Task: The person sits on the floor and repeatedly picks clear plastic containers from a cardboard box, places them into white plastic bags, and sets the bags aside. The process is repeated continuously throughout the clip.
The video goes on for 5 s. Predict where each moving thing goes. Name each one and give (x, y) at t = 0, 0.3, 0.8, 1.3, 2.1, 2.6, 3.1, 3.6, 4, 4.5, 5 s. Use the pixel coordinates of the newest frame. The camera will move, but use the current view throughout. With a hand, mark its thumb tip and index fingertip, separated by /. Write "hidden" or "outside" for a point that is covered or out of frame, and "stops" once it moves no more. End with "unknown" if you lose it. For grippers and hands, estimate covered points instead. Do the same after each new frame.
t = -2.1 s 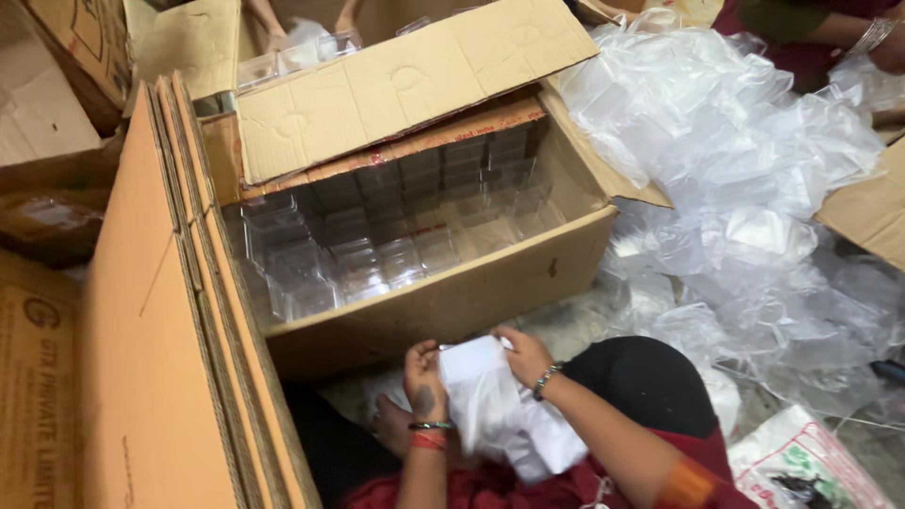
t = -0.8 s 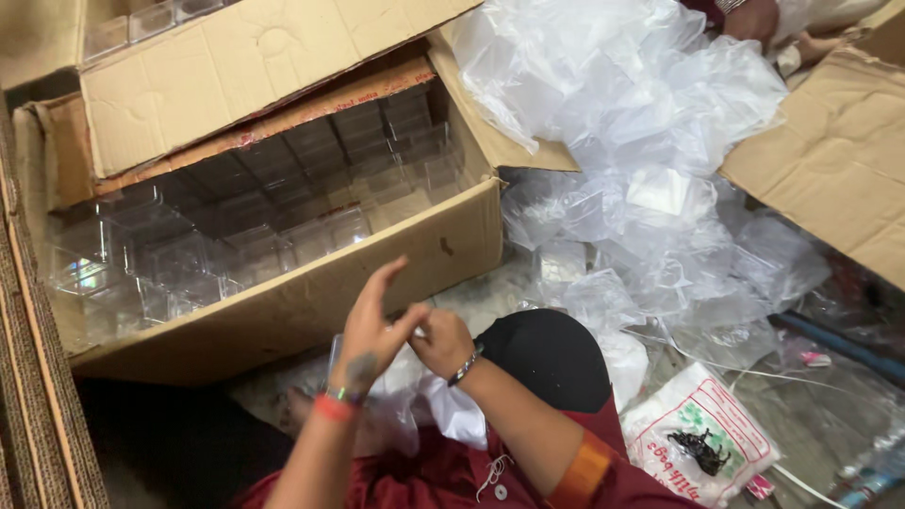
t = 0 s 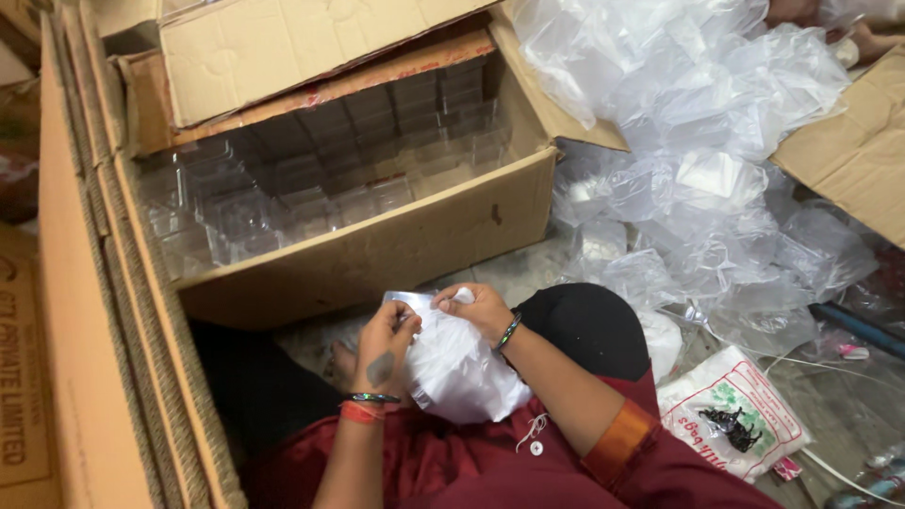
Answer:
bunch of white plastic bags: (467, 370) (463, 379) (473, 391) (431, 392) (471, 399) (472, 395) (480, 402) (492, 421) (608, 183) (444, 352) (476, 391)
thin translucent plastic bag: (445, 353) (440, 364) (456, 318) (474, 368) (406, 354) (433, 346) (443, 348) (421, 365) (640, 119) hidden hidden
clear plastic container: (409, 307) (409, 307) (409, 307) (409, 307) (409, 307) (421, 318) (428, 330) (420, 363) hidden hidden hidden
left hand: (416, 318)/(414, 317) (407, 324)/(410, 332) (390, 332)/(390, 327) (420, 341)/(420, 345) (358, 331)/(361, 325) (395, 326)/(391, 315) (401, 336)/(396, 320) (381, 334)/(380, 328) (389, 308)/(361, 293) (441, 341)/(413, 300) (425, 323)/(425, 320)
right hand: (443, 304)/(440, 303) (445, 310)/(441, 314) (455, 308)/(456, 320) (455, 335)/(446, 348) (455, 346)/(450, 349) (462, 321)/(449, 307) (460, 326)/(455, 316) (460, 358)/(461, 360) (662, 65)/(626, 84) (458, 313)/(442, 293) (455, 315)/(453, 314)

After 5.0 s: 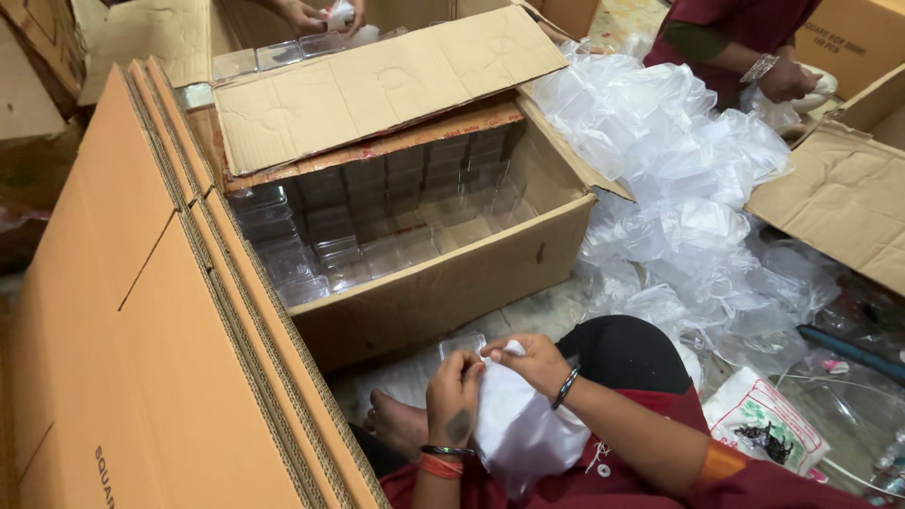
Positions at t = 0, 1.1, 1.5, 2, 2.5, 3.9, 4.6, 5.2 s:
bunch of white plastic bags: (530, 431) (522, 439) (519, 440) (502, 444) (485, 409) (529, 441) (522, 420) (501, 425)
thin translucent plastic bag: (506, 403) (472, 391) (466, 405) (443, 408) (597, 92) hidden hidden hidden
clear plastic container: (462, 352) (461, 353) (461, 367) (455, 390) (628, 85) hidden hidden hidden
thin translucent plastic bag: hidden hidden hidden hidden hidden (474, 401) (475, 385) (464, 379)
left hand: (478, 362)/(474, 360) (433, 365)/(427, 346) (427, 368)/(423, 348) (405, 370)/(411, 365) (580, 101)/(580, 73) (407, 351)/(416, 362) (436, 358)/(437, 347) (432, 353)/(438, 352)
right hand: (495, 357)/(490, 356) (484, 350)/(480, 335) (475, 350)/(470, 342) (468, 370)/(469, 364) (468, 332)/(470, 334) (474, 362)/(476, 368) (485, 348)/(479, 339) (476, 348)/(470, 340)

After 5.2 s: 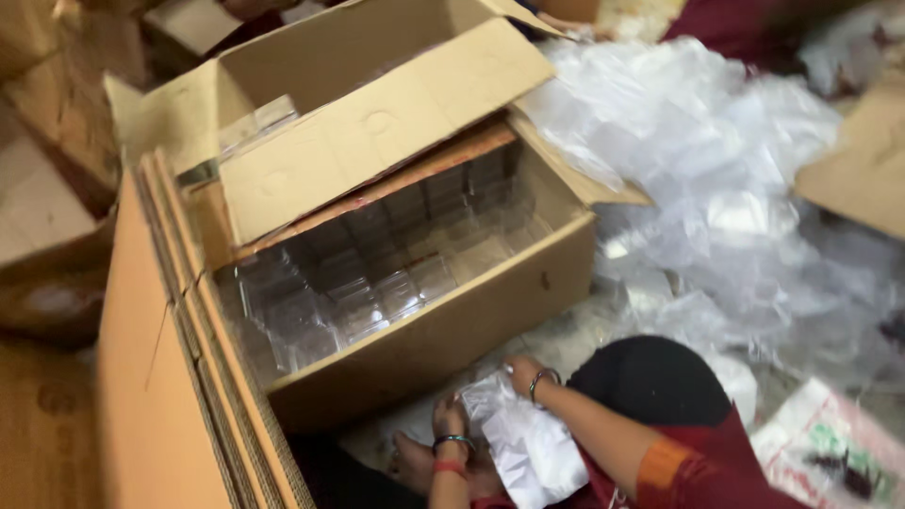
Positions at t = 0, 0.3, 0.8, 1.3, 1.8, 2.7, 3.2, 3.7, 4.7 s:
bunch of white plastic bags: (537, 452) (534, 457) (519, 452) (529, 491) (533, 495) (536, 453) (537, 435) (543, 459) (574, 460)
stack of clear plastic containers: hidden hidden hidden hidden hidden (475, 248) (467, 403) (476, 404) (480, 405)
left hand: (458, 382)/(465, 380) (476, 358)/(488, 361) (548, 158)/(547, 142) (438, 263)/(419, 267) (440, 278)/(429, 280) (480, 236)/(480, 233) (449, 421)/(440, 366) (482, 397)/(450, 385) (457, 352)/(446, 329)
right hand: (504, 372)/(498, 364) (480, 394)/(479, 388) (482, 392)/(483, 383) (483, 437)/(477, 427) (492, 453)/(487, 443) (477, 454)/(471, 449) (499, 382)/(489, 374) (523, 427)/(505, 409) (534, 432)/(517, 430)

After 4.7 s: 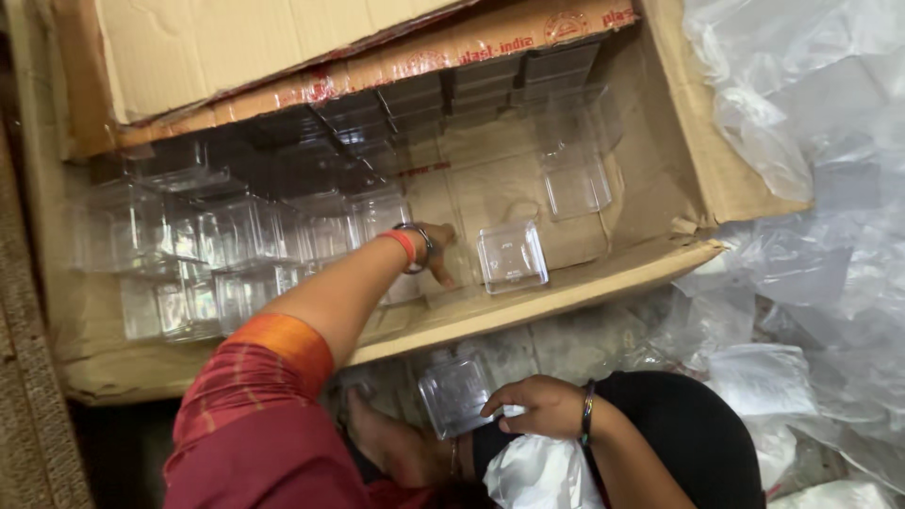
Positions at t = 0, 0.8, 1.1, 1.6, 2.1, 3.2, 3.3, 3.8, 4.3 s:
bunch of white plastic bags: (540, 476) hidden hidden hidden (517, 397) (519, 432) (515, 429) (546, 431) (572, 464)
stack of clear plastic containers: hidden (382, 215) (390, 224) (393, 221) (310, 303) (452, 359) (451, 358) (463, 409) (463, 409)
left hand: (446, 287)/(442, 247) (387, 224)/(379, 191) (388, 235)/(369, 211) (388, 232)/(388, 191) (268, 310)/(288, 225) (441, 357)/(426, 324) (436, 351)/(423, 326) (318, 378)/(308, 295) (434, 203)/(424, 183)
right hand: (506, 430)/(488, 416) (501, 409)/(488, 395) (497, 398)/(483, 384) (490, 389)/(475, 377) (495, 359)/(486, 342) (497, 375)/(475, 345) (497, 377)/(472, 345) (522, 361)/(514, 329) (536, 391)/(513, 360)

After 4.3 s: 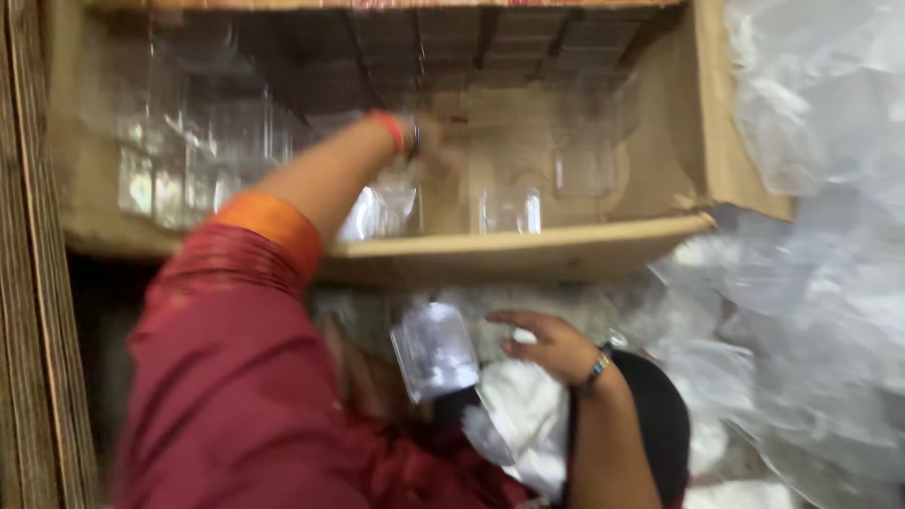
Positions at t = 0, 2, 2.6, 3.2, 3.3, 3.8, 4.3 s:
bunch of white plastic bags: (523, 421) (518, 418) (502, 405) outside outside outside outside
clear plastic container: hidden (516, 127) (433, 321) (411, 412) stops
left hand: (446, 159)/(439, 139) (387, 84)/(400, 72) (415, 331)/(408, 292) outside/(469, 490) (468, 496)/(457, 486) (428, 496)/(423, 484) (427, 465)/(425, 456)
right hand: (505, 351)/(489, 320) (504, 351)/(492, 322) (493, 347)/(487, 312) outside/(519, 449) outside/(504, 447) (481, 481)/(473, 463) (487, 474)/(482, 461)

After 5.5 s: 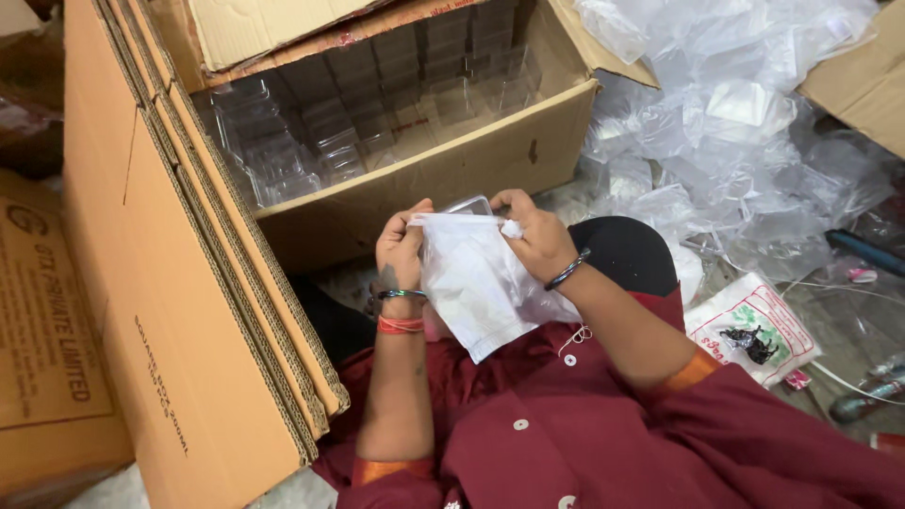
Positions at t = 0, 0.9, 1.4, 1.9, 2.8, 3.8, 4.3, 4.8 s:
bunch of white plastic bags: (526, 294) (524, 303) (531, 365) (681, 133) (550, 343) (518, 325) (498, 342) (562, 358)
clear plastic container: (464, 223) (461, 239) (490, 299) hidden hidden hidden hidden hidden
thin translucent plastic bag: (471, 280) (464, 249) (485, 303) (742, 68) hidden hidden hidden hidden
clear plastic container: hidden hidden (455, 233) (455, 233) (455, 233) (453, 237) (445, 297) (491, 338)
thin translucent plastic bag: hidden hidden hidden hidden (527, 332) (464, 284) (452, 310) (483, 338)
left hand: (419, 218)/(425, 212) (422, 225)/(414, 216) (436, 257)/(430, 248) (441, 273)/(397, 248) (498, 278)/(493, 285) (411, 251)/(402, 224) (397, 259)/(400, 256) (416, 286)/(434, 293)
right hand: (502, 229)/(498, 203) (493, 223)/(487, 209) (518, 306)/(513, 307) (775, 8)/(753, 18) (530, 277)/(520, 272) (487, 243)/(473, 220) (476, 279)/(471, 271) (551, 339)/(509, 312)

